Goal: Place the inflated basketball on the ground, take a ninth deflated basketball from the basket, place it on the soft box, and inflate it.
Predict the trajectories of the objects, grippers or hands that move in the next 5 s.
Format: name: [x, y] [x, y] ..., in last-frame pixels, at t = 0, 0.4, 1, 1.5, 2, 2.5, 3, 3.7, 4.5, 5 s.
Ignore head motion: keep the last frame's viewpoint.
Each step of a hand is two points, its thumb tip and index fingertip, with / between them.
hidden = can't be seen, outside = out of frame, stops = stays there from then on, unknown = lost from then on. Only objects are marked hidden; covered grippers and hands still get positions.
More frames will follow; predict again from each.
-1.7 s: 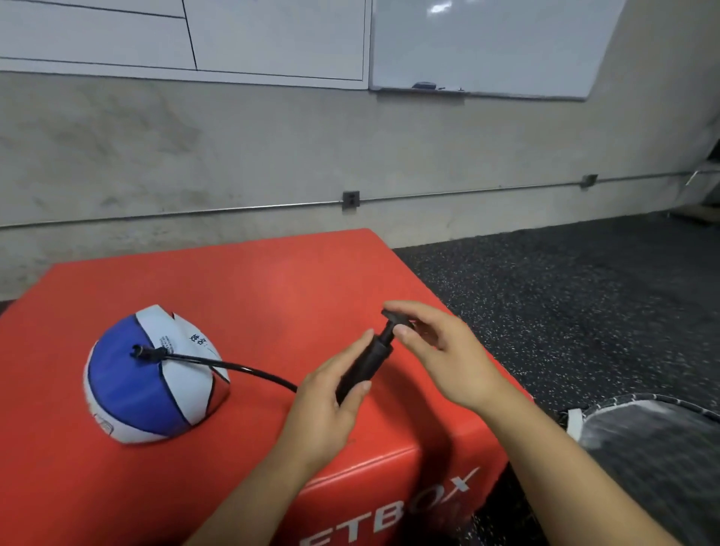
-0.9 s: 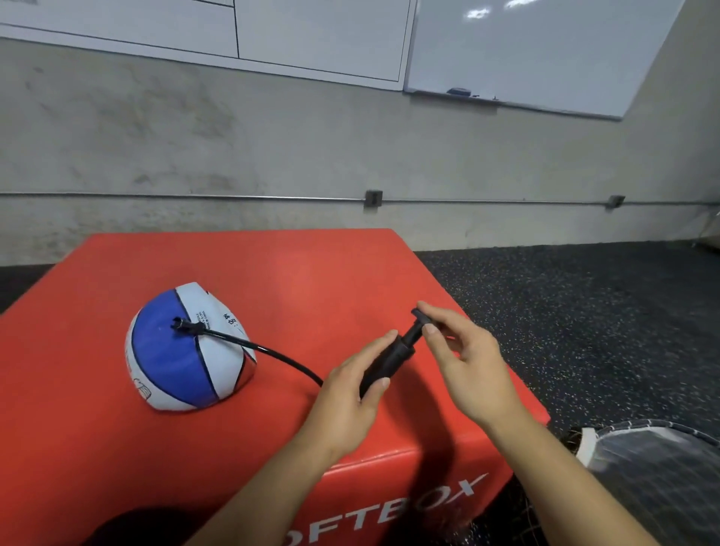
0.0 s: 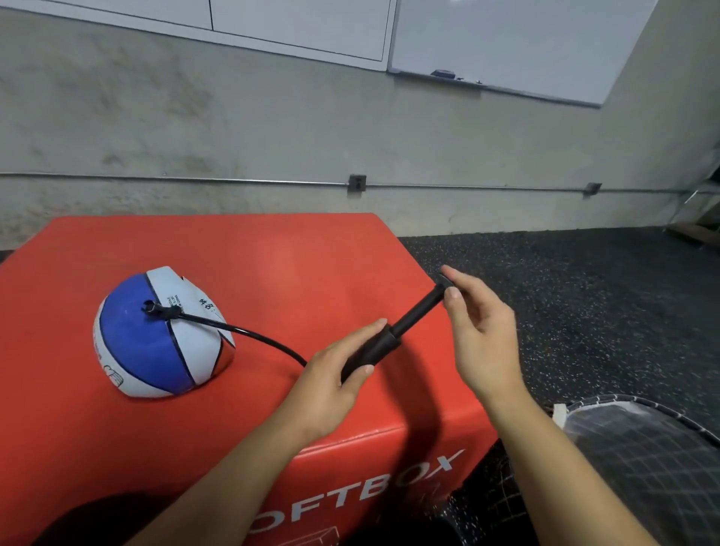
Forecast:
black hand pump with hose: [374, 350] [372, 354] [378, 355] [371, 353] [382, 358] [361, 350] [377, 357] [361, 347] [376, 353] [355, 347]
left hand: [366, 367]/[380, 322] [376, 363]/[381, 322] [370, 368]/[383, 329] [370, 363]/[381, 322] [371, 371]/[390, 331] [363, 359]/[368, 316] [370, 369]/[383, 326] [366, 359]/[368, 317] [373, 369]/[385, 325] [365, 360]/[366, 317]
right hand: [450, 291]/[442, 270] [410, 331]/[404, 306] [475, 293]/[470, 268] [405, 339]/[399, 308] [497, 297]/[497, 267] [399, 337]/[391, 294] [460, 303]/[454, 281] [400, 316]/[399, 293] [500, 282]/[494, 257] [392, 320]/[386, 294]

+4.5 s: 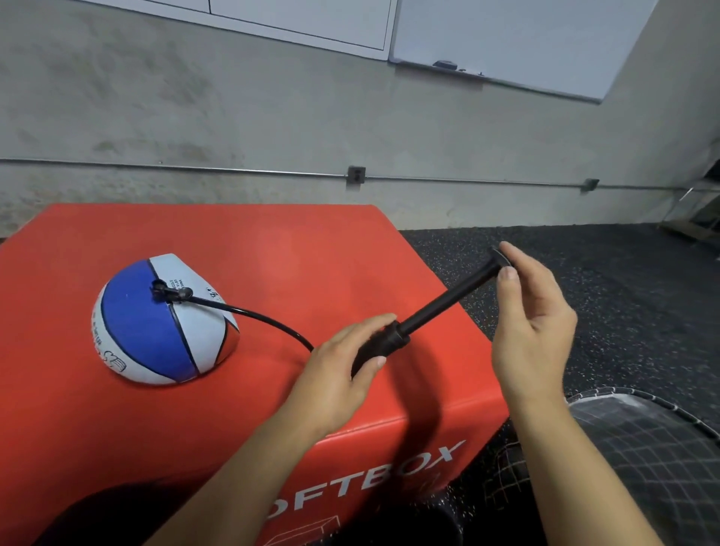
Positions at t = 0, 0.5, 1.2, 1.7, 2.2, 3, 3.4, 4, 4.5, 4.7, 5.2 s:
black hand pump with hose: [382, 343] [362, 337] [388, 345] [369, 340] [370, 341] [363, 339] [351, 333] [389, 343] [370, 341] [359, 338] [367, 331]
left hand: [378, 360]/[392, 316] [371, 351]/[372, 308] [383, 358]/[392, 316] [389, 356]/[381, 302] [373, 355]/[377, 310] [379, 353]/[373, 300] [365, 347]/[364, 294] [380, 355]/[396, 316] [380, 356]/[375, 305] [375, 352]/[373, 303] [372, 345]/[374, 302]
right hand: [510, 273]/[504, 249] [399, 311]/[393, 285] [517, 277]/[520, 248] [428, 300]/[427, 272] [409, 315]/[405, 290] [437, 288]/[435, 258] [381, 315]/[372, 286] [518, 275]/[523, 246] [449, 290]/[447, 259] [407, 307]/[401, 273] [409, 299]/[401, 279]

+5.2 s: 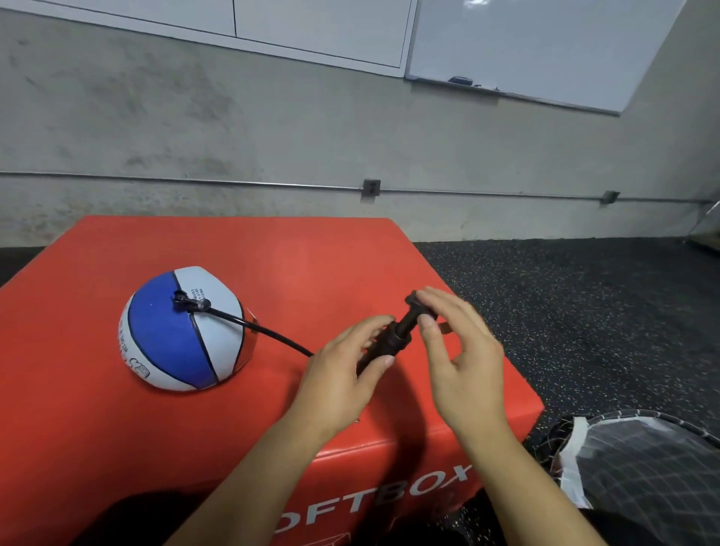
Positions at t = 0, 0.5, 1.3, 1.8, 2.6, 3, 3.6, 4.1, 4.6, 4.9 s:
black hand pump with hose: [382, 347] [401, 356] [383, 350] [404, 356] [376, 349] [399, 356] [388, 354] [376, 348] [402, 357] [395, 358]
left hand: [387, 360]/[390, 317] [402, 371]/[408, 328] [388, 365]/[389, 324] [406, 372]/[411, 333] [390, 360]/[391, 317] [405, 370]/[408, 324] [403, 369]/[394, 315] [386, 363]/[390, 317] [401, 372]/[410, 329] [403, 375]/[399, 325]
right hand: [425, 316]/[416, 295] [531, 290]/[528, 266] [416, 332]/[411, 308] [539, 296]/[543, 270] [405, 334]/[400, 307] [508, 297]/[508, 268] [464, 319]/[463, 281] [401, 339]/[404, 305] [530, 290]/[533, 267] [500, 298]/[505, 269]

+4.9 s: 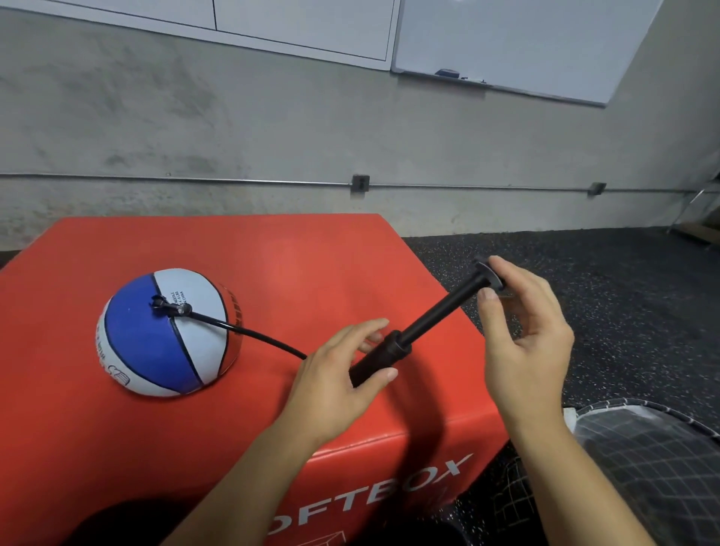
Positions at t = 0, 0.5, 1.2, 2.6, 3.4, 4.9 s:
black hand pump with hose: [382, 356] [362, 349] [383, 355] [376, 350] [370, 352] [370, 354]
left hand: [392, 372]/[387, 322] [380, 364]/[377, 313] [396, 367]/[398, 325] [383, 362]/[386, 322] [387, 369]/[378, 311] [386, 367]/[380, 308]
right hand: [487, 292]/[491, 263] [403, 323]/[396, 290] [485, 288]/[490, 258] [449, 297]/[440, 277] [427, 316]/[426, 286] [455, 303]/[451, 272]

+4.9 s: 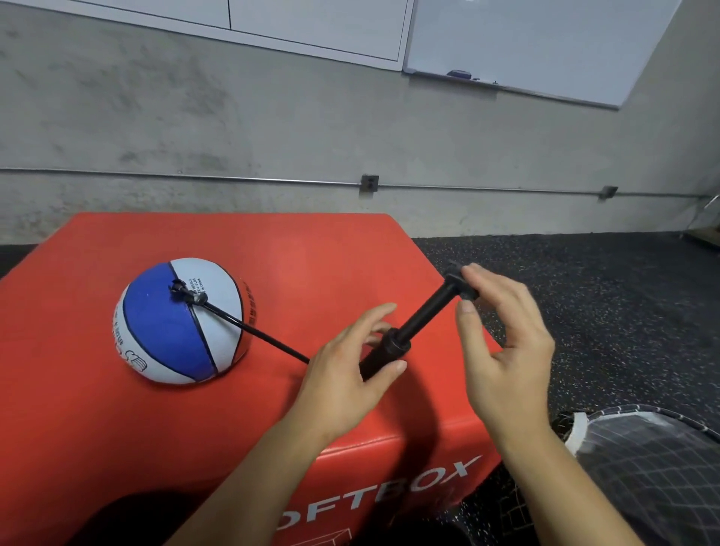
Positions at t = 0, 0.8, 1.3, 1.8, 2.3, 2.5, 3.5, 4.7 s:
blue, white and red basketball: [183, 321] [183, 321] [183, 321] [183, 321] [87, 348] [81, 351] [202, 313] [184, 327]
black hand pump with hose: [384, 353] [392, 352] [395, 357] [382, 354] [334, 365] [314, 374] [372, 341] [428, 344]
left hand: [399, 367]/[393, 308] [396, 365]/[402, 322] [411, 376]/[409, 316] [397, 371]/[391, 309] [219, 299]/[199, 254] [146, 307]/[110, 259] [252, 335]/[204, 258] [426, 362]/[427, 318]
right hand: [470, 304]/[467, 273] [468, 296]/[463, 279] [500, 294]/[499, 270] [411, 335]/[409, 310] [363, 311]/[355, 292] [340, 313]/[328, 295] [372, 300]/[359, 283] [464, 318]/[468, 301]

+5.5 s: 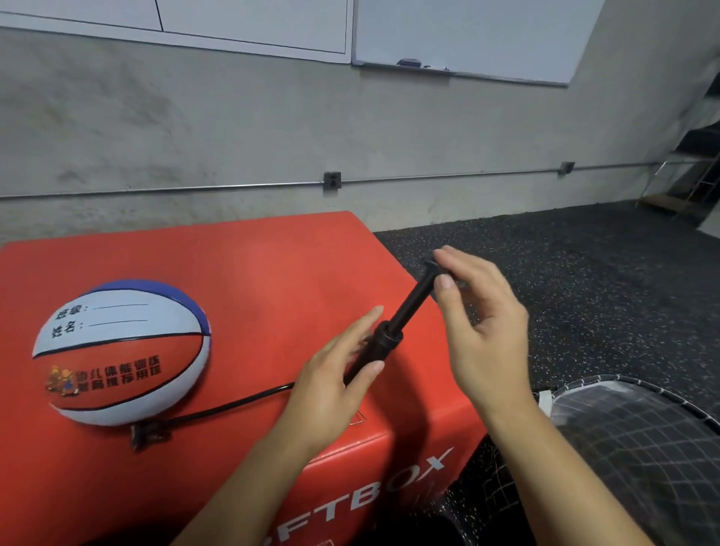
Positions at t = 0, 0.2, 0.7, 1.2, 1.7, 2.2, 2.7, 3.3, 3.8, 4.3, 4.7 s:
blue, white and red basketball: [122, 352] [122, 352] [122, 352] [122, 352] [122, 352] [122, 352] [122, 352] [122, 352] [122, 352] [122, 352] outside
black hand pump with hose: [376, 349] [369, 342] [371, 344] [380, 349] [372, 351] [390, 353] [381, 349] [378, 350] [381, 352] [359, 362] [323, 358]
left hand: [378, 362]/[379, 310] [373, 353]/[376, 308] [378, 353]/[382, 311] [387, 360]/[386, 312] [381, 360]/[384, 315] [393, 365]/[396, 323] [390, 362]/[381, 312] [385, 365]/[386, 321] [389, 369]/[387, 321] [340, 367]/[331, 304] [180, 370]/[154, 306]
right hand: [446, 280]/[437, 255] [406, 304]/[395, 281] [423, 290]/[413, 268] [474, 270]/[470, 246] [406, 325]/[400, 303] [510, 276]/[508, 251] [453, 292]/[450, 271] [425, 313]/[415, 296] [453, 300]/[446, 280] [392, 325]/[392, 299] [323, 324]/[311, 289]

